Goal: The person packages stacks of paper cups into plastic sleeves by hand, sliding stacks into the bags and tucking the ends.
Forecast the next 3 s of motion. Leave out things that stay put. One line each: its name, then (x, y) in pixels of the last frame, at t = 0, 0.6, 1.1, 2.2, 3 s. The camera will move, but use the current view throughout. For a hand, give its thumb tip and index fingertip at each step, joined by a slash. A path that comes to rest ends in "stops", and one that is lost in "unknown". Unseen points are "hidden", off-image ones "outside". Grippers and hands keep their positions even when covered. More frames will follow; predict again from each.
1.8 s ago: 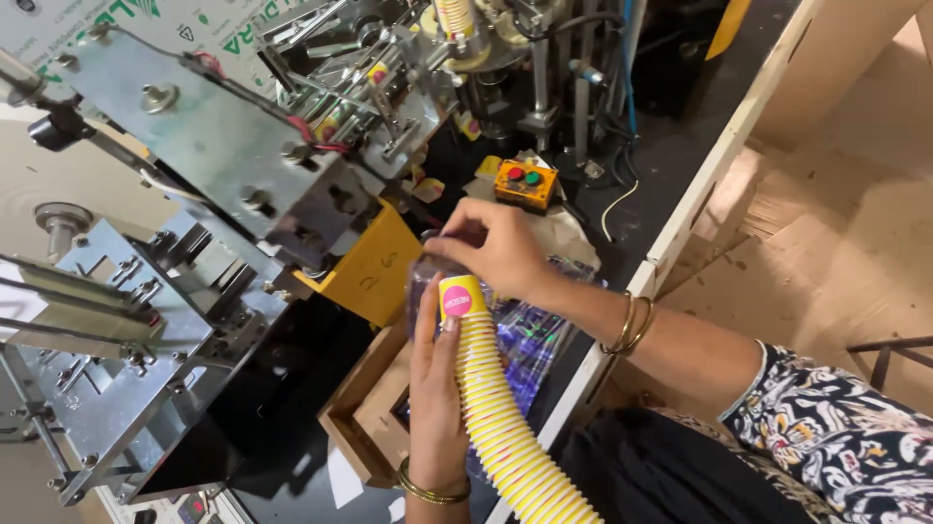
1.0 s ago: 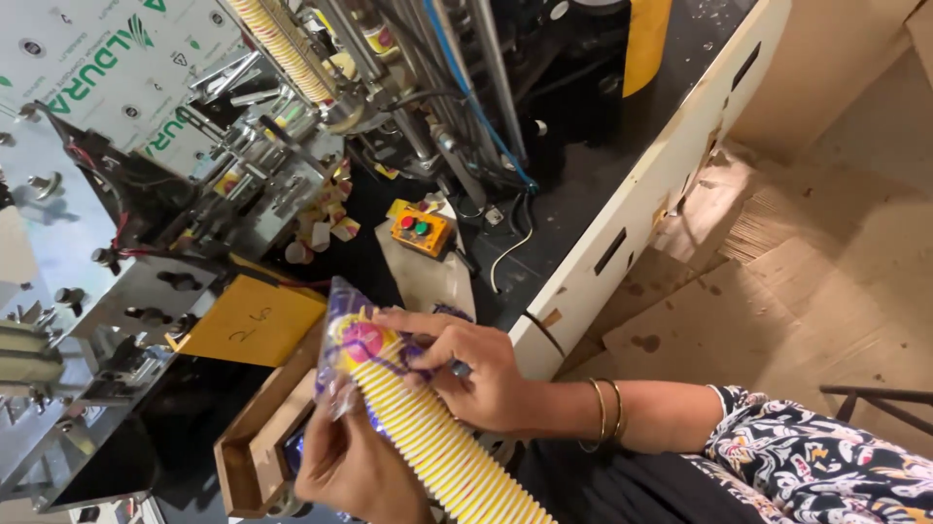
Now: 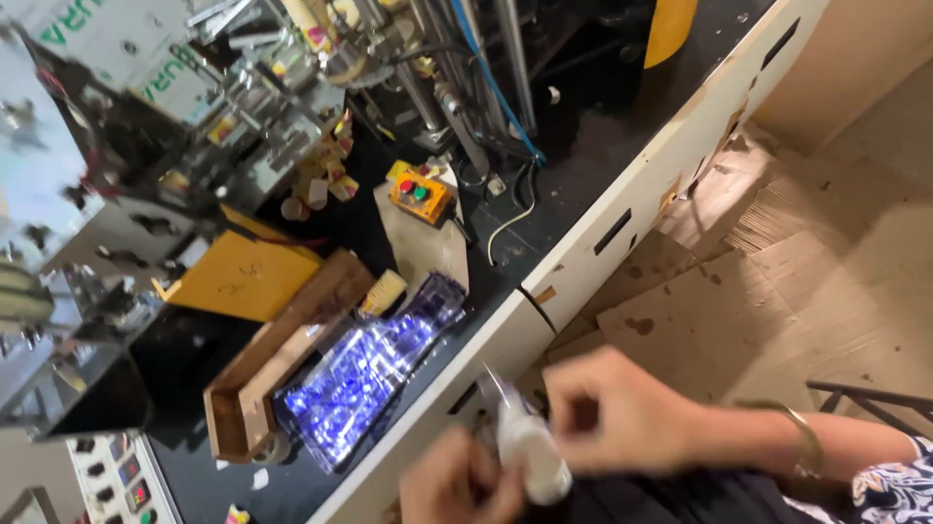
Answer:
long stack of yellow paper cups: (534, 458) (543, 400) (512, 415) (492, 431) (461, 468)
clear plastic sleeve with purple print: (522, 437) (548, 399) (520, 409) (496, 433) (463, 469)
left hand: (509, 438)/(479, 447) (515, 422)/(507, 383) (470, 408)/(491, 435) (487, 442)/(485, 426) (426, 478)/(428, 473)
right hand: (558, 477)/(583, 453) (560, 369)/(545, 363) (562, 382)/(553, 375) (507, 419)/(502, 408) (497, 460)/(507, 449)

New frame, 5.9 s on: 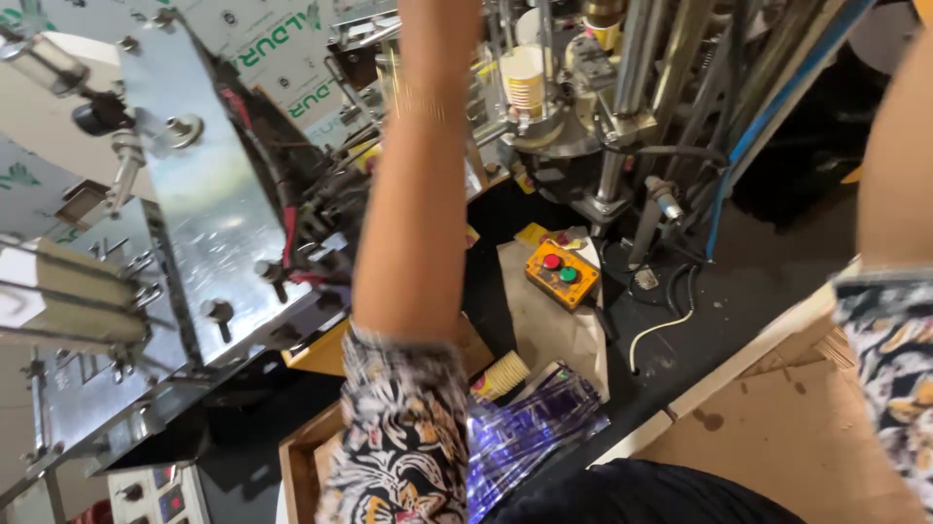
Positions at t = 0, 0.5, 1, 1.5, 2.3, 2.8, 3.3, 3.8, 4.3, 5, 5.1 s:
stack of yellow paper cups: hidden (467, 388) (417, 443) (404, 411) (384, 411) (383, 410) (333, 443) stops

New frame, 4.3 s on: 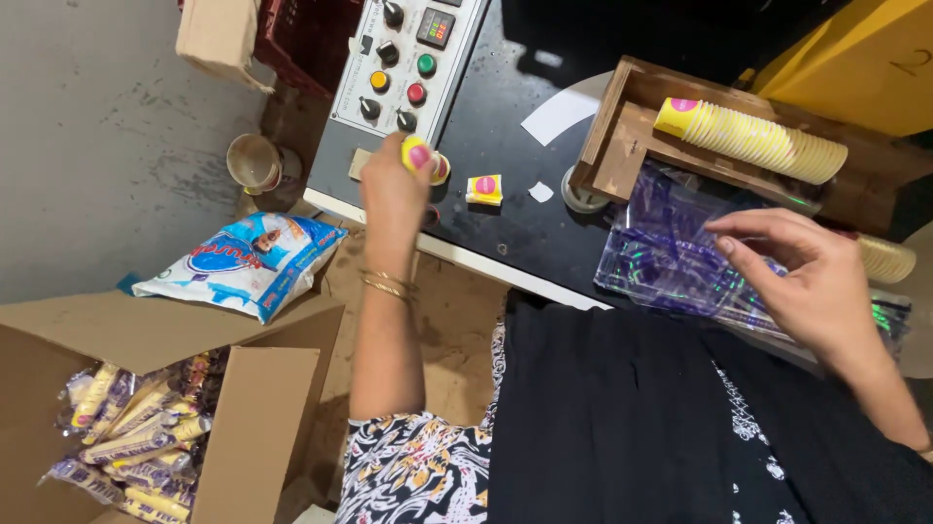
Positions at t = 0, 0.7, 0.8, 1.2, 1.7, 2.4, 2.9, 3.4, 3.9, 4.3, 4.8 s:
stack of yellow paper cups: (751, 140) (751, 140) (751, 140) (751, 140) (751, 140) (694, 116) (671, 118) (683, 118) stops
short stack of yellow paper cups: (883, 259) (883, 259) (883, 259) (883, 259) (850, 258) (806, 159) (785, 149) hidden hidden hidden hidden
left hand: (440, 158)/(406, 129) (464, 165)/(440, 120) (508, 145)/(494, 105) (622, 170)/(617, 118) (803, 256)/(838, 234) (753, 153)/(788, 121) (732, 154)/(775, 116) (689, 208)/(704, 192) (729, 173)/(765, 149) (649, 273)/(687, 233) (635, 234)/(638, 228)
right hand: (725, 248)/(716, 229) (785, 213)/(827, 187) (766, 195)/(809, 179) (705, 171)/(755, 131) (829, 262)/(832, 270) (779, 178)/(785, 180) (757, 174)/(767, 164) (783, 172)/(810, 146) (797, 178)/(800, 171) (724, 262)/(729, 254) (696, 240)/(708, 222)

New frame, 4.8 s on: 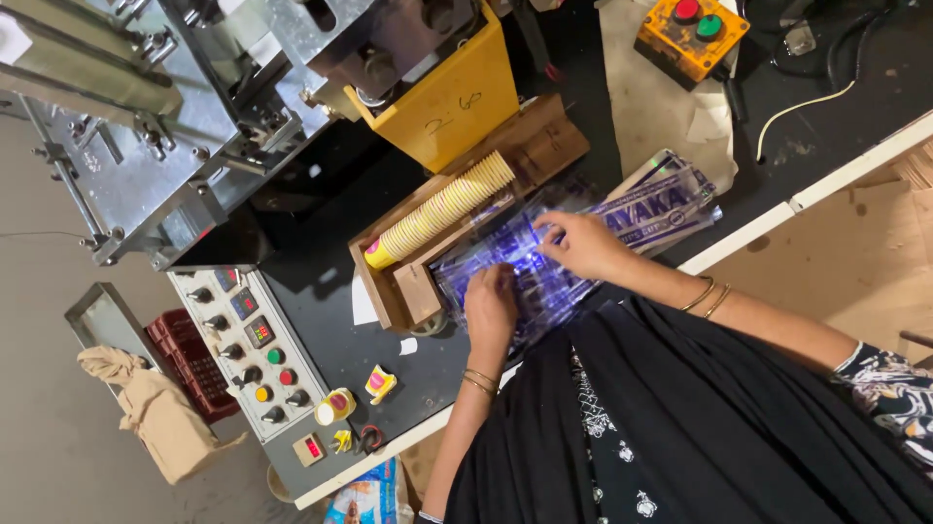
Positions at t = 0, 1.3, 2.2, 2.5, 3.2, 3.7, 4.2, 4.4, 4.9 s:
yellow paper cup with pink logo: hidden hidden (622, 45) (637, 184) (645, 287) (560, 287) (314, 394) (341, 396) (347, 384)
left hand: (511, 280)/(509, 273) (541, 295)/(536, 273) (551, 290)/(548, 275) (638, 222)/(603, 145) (601, 332)/(633, 248) (584, 314)/(530, 267) (326, 390)/(297, 385) (349, 391)/(323, 382) (364, 375)/(349, 374)
right hand: (540, 253)/(536, 232) (612, 93)/(603, 84) (635, 80)/(631, 67) (692, 209)/(709, 200) (723, 280)/(713, 272) (608, 318)/(601, 284) (610, 243)/(608, 241) (581, 264)/(576, 259) (561, 266)/(553, 257)

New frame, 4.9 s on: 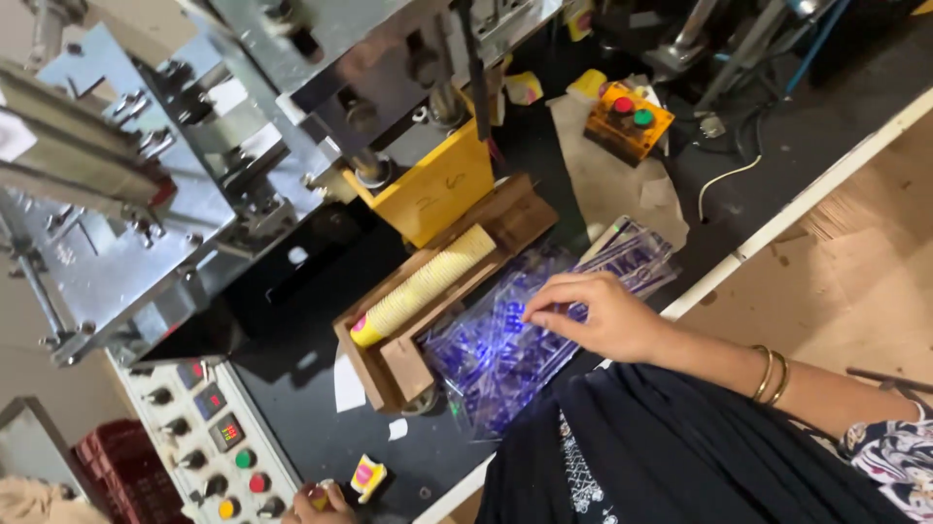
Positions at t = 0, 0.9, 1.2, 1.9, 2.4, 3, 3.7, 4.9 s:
left hand: (334, 482)/(316, 483) (379, 414)/(348, 407) (383, 428)/(365, 403) (507, 407)/(509, 401) (594, 389)/(589, 374) (634, 353)/(632, 344) outside unknown
right hand: (540, 318)/(531, 312) (573, 317)/(561, 307) (593, 306)/(584, 298) (581, 326)/(573, 313) (588, 348)/(574, 325) (678, 368)/(604, 301) (884, 227)/(850, 224) outside

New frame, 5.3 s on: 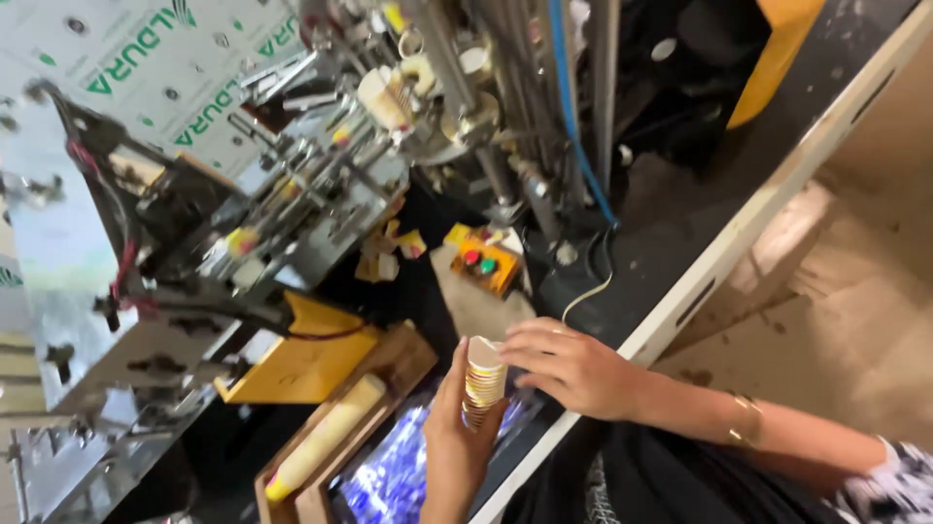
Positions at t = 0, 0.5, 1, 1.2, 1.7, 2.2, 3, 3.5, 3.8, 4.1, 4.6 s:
stack of yellow paper cups: (325, 438) (325, 438) (325, 438) (325, 438) (325, 438) (325, 438) (329, 426) (332, 423) (335, 425) (331, 434) (344, 426)
medium stack of yellow paper cups: (483, 381) (404, 446) (375, 453) (390, 438) (460, 374) (442, 357) (424, 360) (412, 362) (410, 363) (414, 364) (465, 403)
dented yellow paper cup: hidden (409, 412) (370, 437) stops
left hand: (505, 402)/(466, 341) (406, 472)/(376, 431) (358, 479)/(334, 429) (376, 469)/(356, 422) (443, 397)/(436, 356) (425, 377)/(428, 341) (380, 443)/(364, 425) (386, 403)/(363, 387) (401, 397)/(374, 370) (399, 392)/(372, 370) (399, 453)/(377, 426)
right hand: (523, 387)/(506, 359) (434, 406)/(436, 398) (431, 431)/(413, 396) (421, 432)/(404, 385) (488, 382)/(475, 343) (449, 372)/(442, 332) (438, 356)/(418, 336) (418, 377)/(392, 352) (408, 385)/(381, 360) (411, 385)/(388, 361) (456, 419)/(441, 388)

